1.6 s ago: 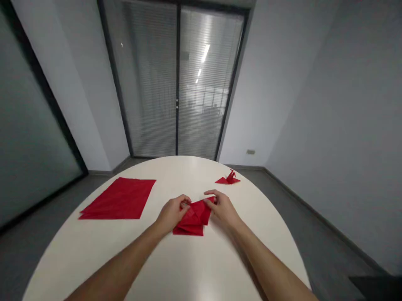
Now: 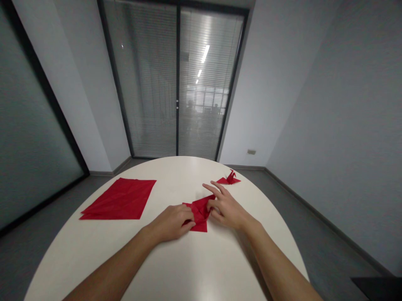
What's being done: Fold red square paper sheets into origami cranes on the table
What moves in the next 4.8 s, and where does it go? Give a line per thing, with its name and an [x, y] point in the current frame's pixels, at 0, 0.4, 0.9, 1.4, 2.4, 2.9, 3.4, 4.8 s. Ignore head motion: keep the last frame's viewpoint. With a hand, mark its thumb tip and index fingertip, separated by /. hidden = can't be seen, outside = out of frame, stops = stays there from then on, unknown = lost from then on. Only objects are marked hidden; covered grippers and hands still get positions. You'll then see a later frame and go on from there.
partly folded red origami paper: [199, 214] [199, 214] [199, 213] [199, 212] [199, 211] [195, 212] [187, 215] [187, 218]
left hand: [194, 223]/[193, 227] [194, 223]/[193, 227] [194, 222]/[195, 225] [192, 220]/[192, 224] [192, 216]/[192, 219] [195, 206]/[198, 195] [187, 190]/[187, 192] [181, 184]/[178, 186]
right hand: [215, 210]/[209, 212] [212, 215]/[208, 220] [211, 207]/[206, 202] [207, 197]/[207, 186] [203, 198]/[207, 197] [198, 205]/[200, 205] [193, 208]/[191, 203] [198, 204]/[195, 201]

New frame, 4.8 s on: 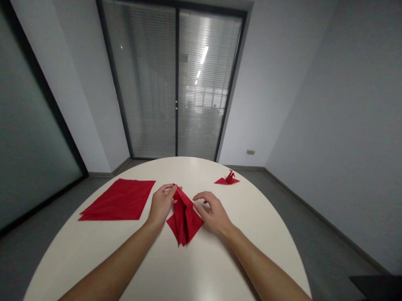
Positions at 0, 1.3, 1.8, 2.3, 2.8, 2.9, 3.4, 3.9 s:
partly folded red origami paper: [185, 217] [195, 215] [195, 209] [194, 209] [193, 206] stops
left hand: [179, 184]/[177, 186] [191, 216]/[196, 208] [195, 221]/[199, 212] [182, 215]/[193, 211] [193, 218]/[195, 208] [195, 220]/[196, 207] [195, 222]/[196, 205] [195, 219]/[191, 201]
right hand: [196, 203]/[193, 201] [198, 208]/[193, 201] [200, 210]/[200, 196] [203, 212]/[198, 205] [200, 212]/[196, 206] [197, 215]/[193, 204] [196, 214]/[194, 199] [200, 215]/[201, 199]

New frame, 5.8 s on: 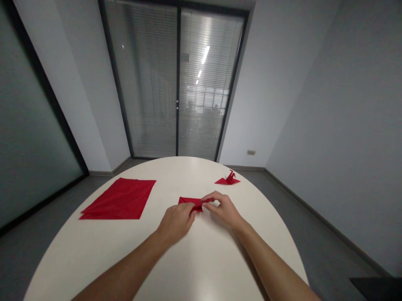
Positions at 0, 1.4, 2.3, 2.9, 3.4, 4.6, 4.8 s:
partly folded red origami paper: [195, 205] [200, 213] [197, 209] [198, 207] stops
left hand: [193, 211]/[196, 210] [194, 213]/[203, 209] [196, 220]/[198, 207] [190, 215]/[196, 209] [190, 209]/[194, 203] [193, 216]/[195, 205] [194, 217]/[198, 209]
right hand: [204, 203]/[201, 200] [204, 206]/[203, 201] [208, 220]/[198, 214] [211, 215]/[202, 213] [203, 214]/[203, 216] [202, 218]/[196, 212] [201, 216]/[196, 211]

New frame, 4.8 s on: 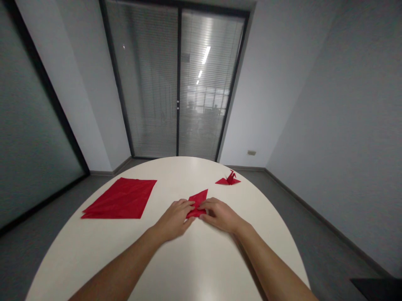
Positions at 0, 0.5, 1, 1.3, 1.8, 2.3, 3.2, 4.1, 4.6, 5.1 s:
left hand: [194, 217]/[198, 209] [190, 212]/[196, 212] [188, 211]/[196, 209] [187, 212]/[197, 209] [190, 220]/[192, 205] [186, 217]/[189, 207] [183, 206]/[187, 204] [184, 210]/[190, 203] stops
right hand: [201, 216]/[196, 211] [202, 213]/[196, 211] [202, 204]/[198, 197] [200, 204]/[196, 201] [191, 216]/[192, 200] [190, 217]/[191, 198] [196, 203]/[194, 193] [200, 211]/[196, 208] [201, 213]/[196, 209] [205, 211]/[196, 211]

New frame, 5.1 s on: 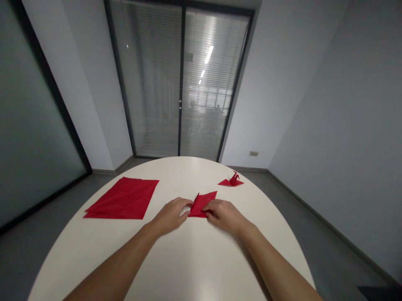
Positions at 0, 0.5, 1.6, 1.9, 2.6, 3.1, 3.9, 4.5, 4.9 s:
left hand: [187, 212]/[195, 205] [189, 210]/[194, 206] [184, 208]/[190, 201] [187, 210]/[193, 201] [187, 211]/[195, 204] [195, 212]/[198, 211] [194, 213]/[197, 214] [193, 214]/[197, 214] [193, 214]/[200, 211]
right hand: [210, 214]/[201, 214] [210, 208]/[208, 209] [210, 202]/[208, 197] [211, 199]/[206, 198] [203, 213]/[205, 190] [204, 207]/[211, 185] [220, 211]/[210, 210] [214, 206]/[209, 195] [212, 201]/[221, 179]

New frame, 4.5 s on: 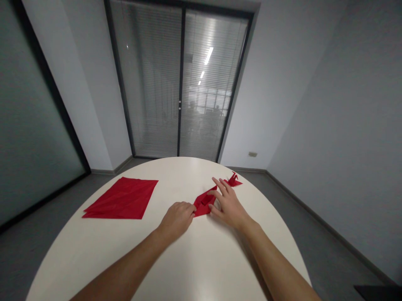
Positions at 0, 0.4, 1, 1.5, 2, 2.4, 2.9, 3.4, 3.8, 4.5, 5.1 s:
left hand: [191, 213]/[195, 214] [191, 214]/[199, 211] [193, 213]/[199, 212] [197, 217]/[203, 212] [194, 213]/[199, 212] [195, 215]/[200, 211] [194, 213]/[200, 211] [192, 213]/[199, 211] [194, 214]/[202, 208] [192, 210]/[196, 208] [190, 211]/[194, 211]
right hand: [213, 206]/[208, 195] [211, 201]/[219, 179] [202, 213]/[199, 200] [202, 215]/[199, 199] [201, 215]/[206, 197] [201, 217]/[204, 199] [199, 219]/[200, 200] [201, 220]/[200, 200] [198, 223]/[197, 201] [202, 211]/[196, 207] [208, 210]/[205, 210]

